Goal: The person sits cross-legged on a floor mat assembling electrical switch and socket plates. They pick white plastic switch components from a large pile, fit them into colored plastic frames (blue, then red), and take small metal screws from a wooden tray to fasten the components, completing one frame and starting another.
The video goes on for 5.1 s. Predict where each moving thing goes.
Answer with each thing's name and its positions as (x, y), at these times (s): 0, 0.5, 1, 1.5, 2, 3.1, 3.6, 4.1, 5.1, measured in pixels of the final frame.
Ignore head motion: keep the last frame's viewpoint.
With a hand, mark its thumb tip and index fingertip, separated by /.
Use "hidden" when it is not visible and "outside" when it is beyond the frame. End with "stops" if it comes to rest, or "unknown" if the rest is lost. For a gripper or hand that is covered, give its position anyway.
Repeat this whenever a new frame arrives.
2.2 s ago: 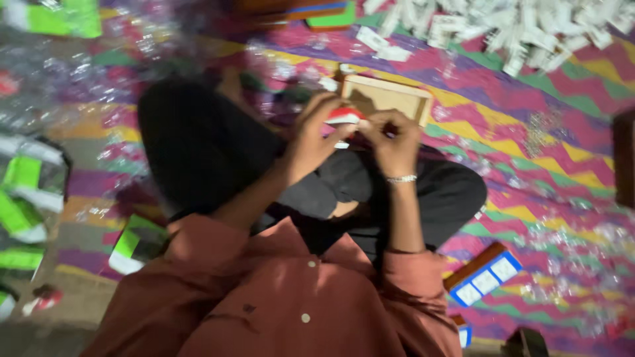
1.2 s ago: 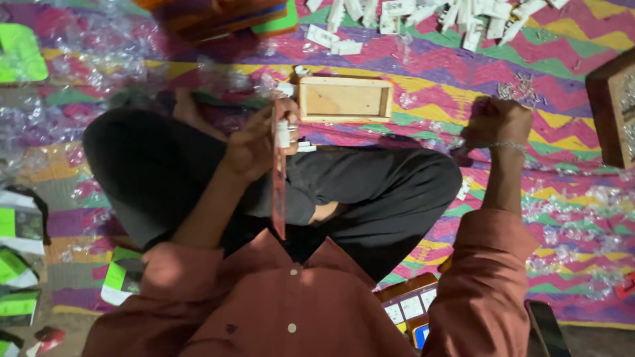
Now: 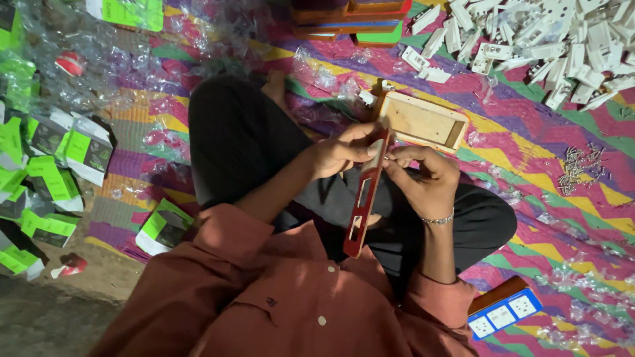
red plastic faceplate: (368, 193) (368, 196) (368, 199) (370, 199) (375, 200) (376, 202) (371, 196) (354, 184) (386, 107)
white square socket module: (374, 156) (374, 159) (374, 161) (375, 161) (375, 165) (376, 167) (372, 165) (359, 156) (368, 136)
left hand: (371, 154)/(392, 136) (376, 158)/(393, 144) (376, 159)/(392, 145) (375, 160)/(394, 144) (376, 161)/(394, 146) (373, 159)/(387, 139) (370, 153)/(385, 136) (362, 140)/(375, 131) (368, 137)/(367, 123)
right hand: (387, 162)/(395, 154) (390, 168)/(399, 163) (389, 167)/(400, 161) (390, 167)/(401, 159) (394, 155)/(391, 151) (395, 151)/(389, 153) (395, 151)/(391, 153) (380, 149)/(379, 151) (562, 154)/(569, 147)

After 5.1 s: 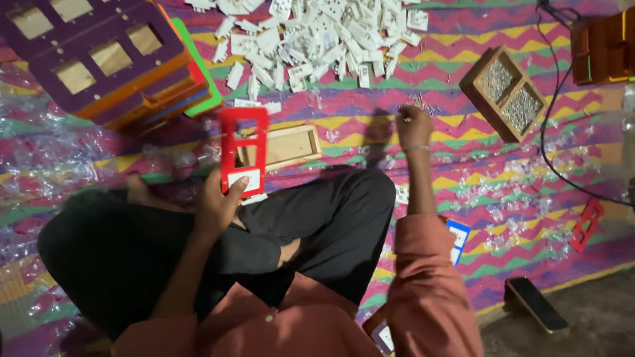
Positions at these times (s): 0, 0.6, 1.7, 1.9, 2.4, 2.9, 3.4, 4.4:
red plastic faceplate: (243, 151) (240, 153) (252, 147) (254, 148) (256, 151) (223, 152) (227, 145) (232, 141)
white square socket module: (244, 180) (246, 182) (255, 183) (255, 182) (257, 183) (228, 186) (228, 184) (234, 182)
left hand: (243, 181)/(237, 171) (248, 180)/(240, 156) (259, 183)/(249, 162) (260, 183)/(251, 163) (261, 181)/(243, 151) (226, 185)/(230, 155) (219, 181)/(234, 150) (221, 180)/(238, 149)
right hand: (395, 111)/(397, 105) (407, 103)/(411, 102) (273, 185)/(272, 180) (272, 185)/(278, 178) (271, 184)/(282, 175) (361, 136)/(360, 133) (415, 115)/(418, 112) (421, 106)/(427, 107)

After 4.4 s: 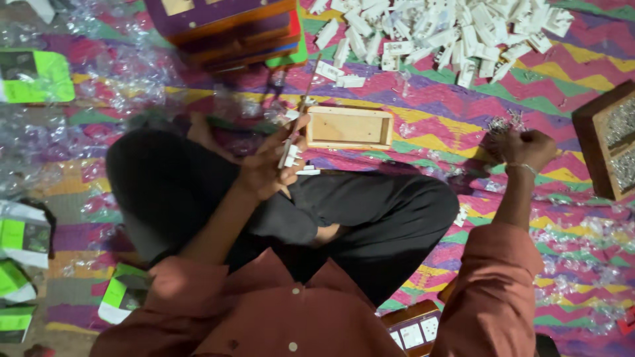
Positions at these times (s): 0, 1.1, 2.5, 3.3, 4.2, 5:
red plastic faceplate: (302, 111) (313, 122) (315, 120) (318, 123) (321, 126) (326, 135)
white square socket module: (291, 156) (301, 157) (305, 157) (305, 161) (307, 164) (310, 172)
left hand: (280, 150)/(305, 121) (292, 159)/(313, 129) (303, 157)/(310, 122) (301, 166)/(312, 123) (304, 168)/(316, 124) (304, 173)/(315, 133)
right hand: (514, 127)/(520, 130) (309, 164)/(313, 161) (310, 166)/(315, 157) (313, 171)/(317, 161) (323, 162)/(321, 157) (323, 160)/(324, 168)

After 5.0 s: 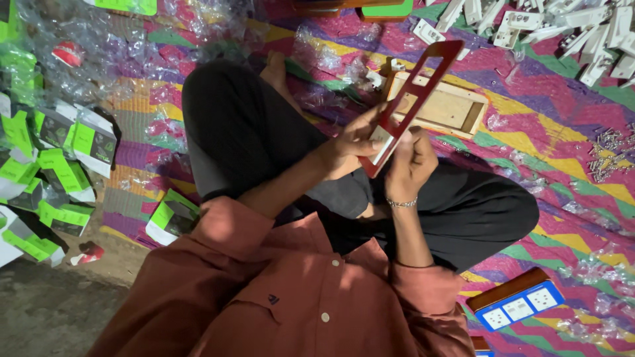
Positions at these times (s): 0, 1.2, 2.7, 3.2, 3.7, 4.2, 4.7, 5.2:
red plastic faceplate: (411, 107) (402, 94) (399, 97) (411, 106) (409, 99) (411, 112) stops
white square socket module: (381, 145) (377, 134) (376, 132) (376, 127) (379, 123) (382, 135) (383, 137) (381, 131)
white narrow switch module: (462, 54) (462, 54) (462, 54) (462, 54) (512, 50) (391, 112) (389, 122) (393, 121)
left hand: (377, 144)/(396, 103) (372, 131)/(401, 111) (382, 129)/(400, 111) (400, 145)/(391, 80) (391, 135)/(386, 74) (390, 144)/(397, 100) (395, 148)/(395, 104) (391, 144)/(391, 102)
right hand: (401, 135)/(398, 144) (390, 127)/(390, 134) (390, 127)/(391, 133) (445, 89)/(449, 80) (497, 67)/(516, 60) (404, 120)/(413, 121) (403, 116)/(413, 124) (405, 125)/(413, 121)

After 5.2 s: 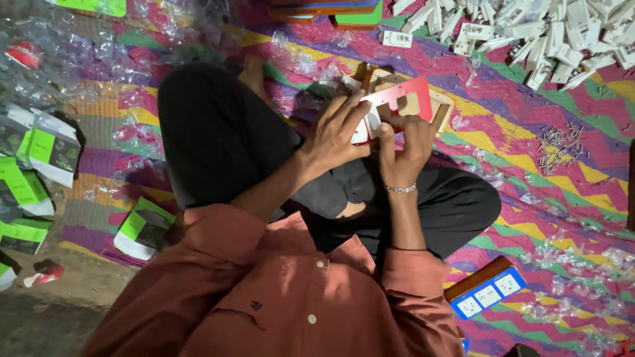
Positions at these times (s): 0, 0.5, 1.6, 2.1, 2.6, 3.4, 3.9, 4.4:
red plastic faceplate: (387, 110) (390, 110) (395, 155) stops
white square socket module: (359, 131) (358, 134) (364, 158) (367, 154) (365, 155) (368, 156) stops
white narrow switch module: (372, 119) (374, 119) (388, 155) stops
left hand: (368, 144)/(368, 103) (370, 144)/(369, 109) (372, 178)/(389, 135) (378, 167)/(385, 138) (376, 170)/(383, 136) (379, 170)/(380, 140) (380, 168)/(382, 139) (377, 180)/(388, 142)
right hand: (382, 124)/(389, 120) (370, 130)/(382, 121) (552, 140)/(560, 134) (547, 145)/(555, 143) (549, 146)/(552, 143) (438, 151)/(440, 147) (395, 152)/(401, 143) (387, 146)/(415, 131)

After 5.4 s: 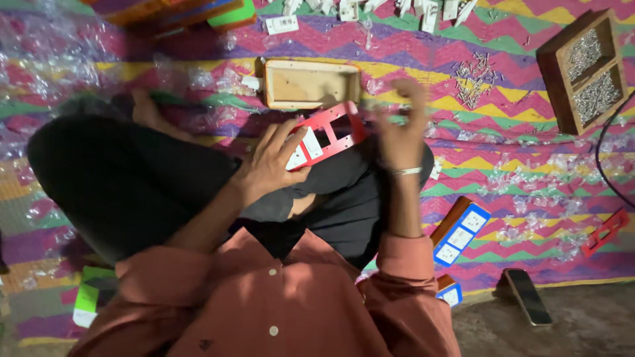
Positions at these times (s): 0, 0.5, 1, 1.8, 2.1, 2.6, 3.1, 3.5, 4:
red plastic faceplate: (319, 138) (320, 137) (284, 89) (281, 77) (283, 76) (292, 84) stops
white square socket module: (296, 155) (296, 154) (269, 128) (270, 119) (271, 119) (284, 123) stops
white narrow switch module: (311, 144) (311, 141) (279, 102) (278, 92) (279, 91) (293, 97) stops
left hand: (306, 168)/(305, 127) (301, 168)/(305, 125) (252, 122)/(284, 105) (256, 120)/(285, 99) (256, 119)/(287, 100) (270, 119)/(297, 110) stops
right hand: (376, 107)/(391, 92) (477, 84)/(480, 78) (471, 84)/(478, 90) (489, 73)/(487, 69) (371, 98)/(373, 97) (297, 107)/(300, 104) stops

